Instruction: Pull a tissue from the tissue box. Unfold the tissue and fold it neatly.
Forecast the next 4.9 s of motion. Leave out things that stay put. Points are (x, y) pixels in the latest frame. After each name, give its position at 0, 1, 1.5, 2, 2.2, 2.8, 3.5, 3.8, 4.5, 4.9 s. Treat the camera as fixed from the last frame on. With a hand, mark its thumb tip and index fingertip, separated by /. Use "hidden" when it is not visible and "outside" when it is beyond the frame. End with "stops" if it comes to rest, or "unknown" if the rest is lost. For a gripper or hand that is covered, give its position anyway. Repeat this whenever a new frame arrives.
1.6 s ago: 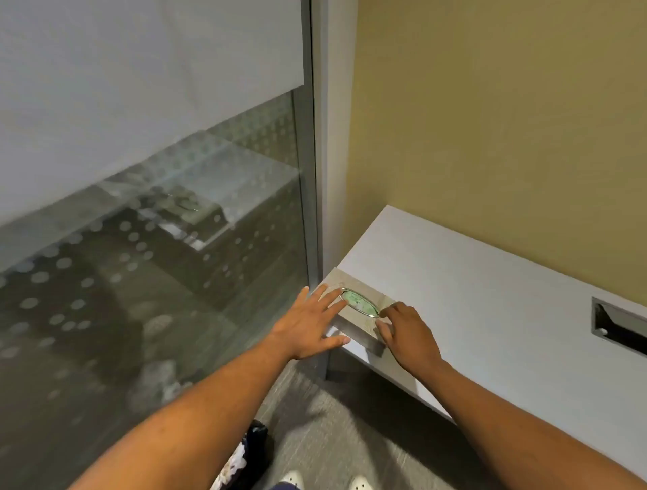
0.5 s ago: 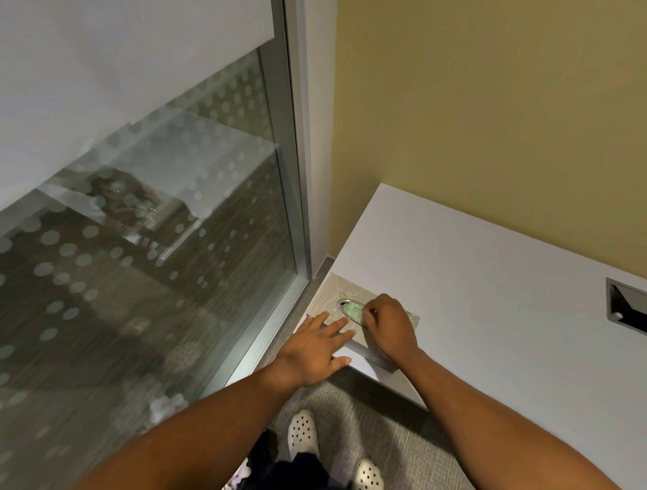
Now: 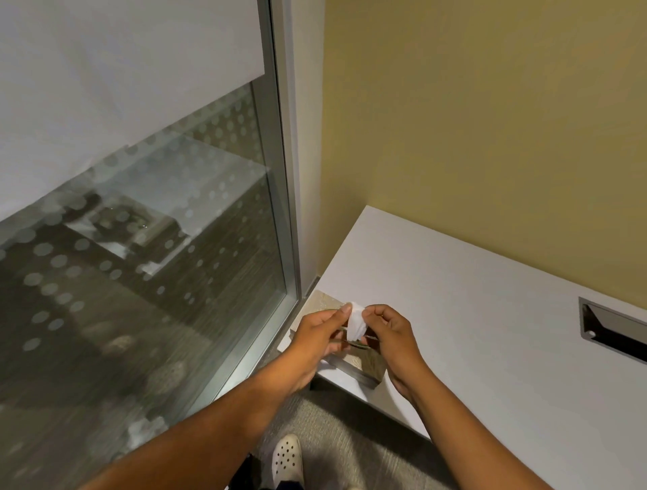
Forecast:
white tissue: (356, 322) (394, 337) (385, 354) (373, 361) (357, 370) (238, 442) outside outside hidden hidden
left hand: (347, 309)/(357, 319) (365, 325)/(367, 328) (366, 336)/(377, 345) (324, 332)/(340, 345) (313, 341)/(313, 342) (220, 427)/(213, 419) outside unknown
right hand: (367, 313)/(360, 315) (389, 340)/(405, 326) (394, 347)/(397, 340) (407, 334)/(402, 329) (383, 341)/(384, 327) (222, 416)/(230, 376) outside unknown

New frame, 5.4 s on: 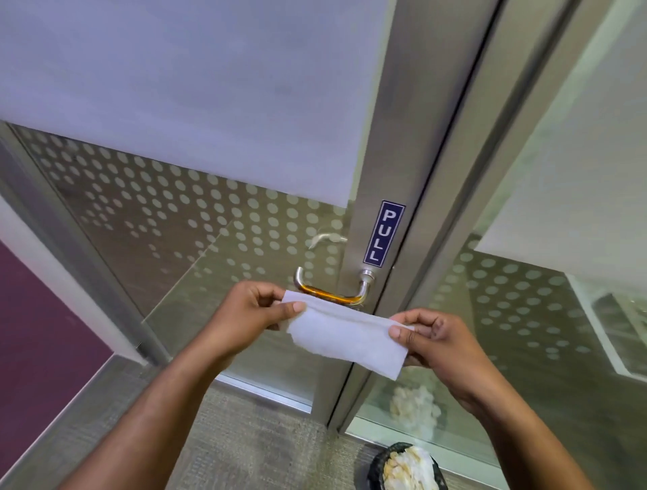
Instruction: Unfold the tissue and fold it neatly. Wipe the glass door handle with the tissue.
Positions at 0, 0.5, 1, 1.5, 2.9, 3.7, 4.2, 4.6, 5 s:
white tissue: (347, 334) (330, 293) (317, 285) (356, 297) (331, 296) (342, 299) (359, 309) (358, 309) (348, 314)
left hand: (302, 306)/(302, 308) (292, 266)/(294, 266) (278, 264)/(272, 256) (330, 232)/(318, 179) (332, 239)/(316, 180) stops
right hand: (392, 332)/(389, 329) (376, 299)/(374, 301) (296, 297)/(292, 278) (316, 309)/(308, 290) (340, 307)/(335, 297) (348, 309)/(342, 300) (363, 294)/(368, 290) (366, 294)/(370, 292) (361, 307)/(361, 294)

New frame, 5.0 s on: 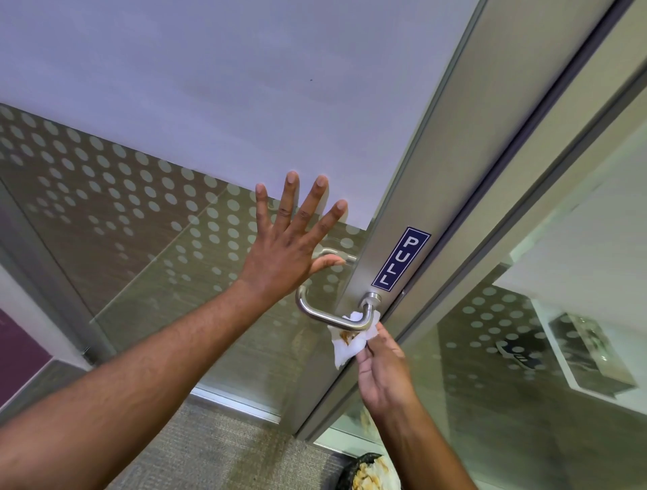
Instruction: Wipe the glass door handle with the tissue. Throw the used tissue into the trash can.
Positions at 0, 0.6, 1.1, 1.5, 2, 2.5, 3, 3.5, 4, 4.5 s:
white tissue: (351, 337) (337, 343) (293, 315) (293, 315) (342, 342) (379, 351) (418, 398) (465, 430) (485, 465) outside
left hand: (342, 260)/(334, 197) (343, 258)/(334, 196) (344, 260)/(336, 197) (343, 260)/(335, 197) (340, 259)/(334, 198) (340, 257)/(329, 202) (408, 430)/(412, 423) (452, 440)/(485, 441) (462, 475)/(484, 471) (496, 477)/(498, 464)
right hand: (365, 331)/(364, 316) (345, 338)/(341, 323) (300, 313)/(301, 297) (299, 313)/(300, 297) (348, 342)/(346, 322) (391, 348)/(385, 328) (437, 399)/(424, 376) (472, 438)/(482, 424) (505, 489)/(493, 459) outside/(514, 488)

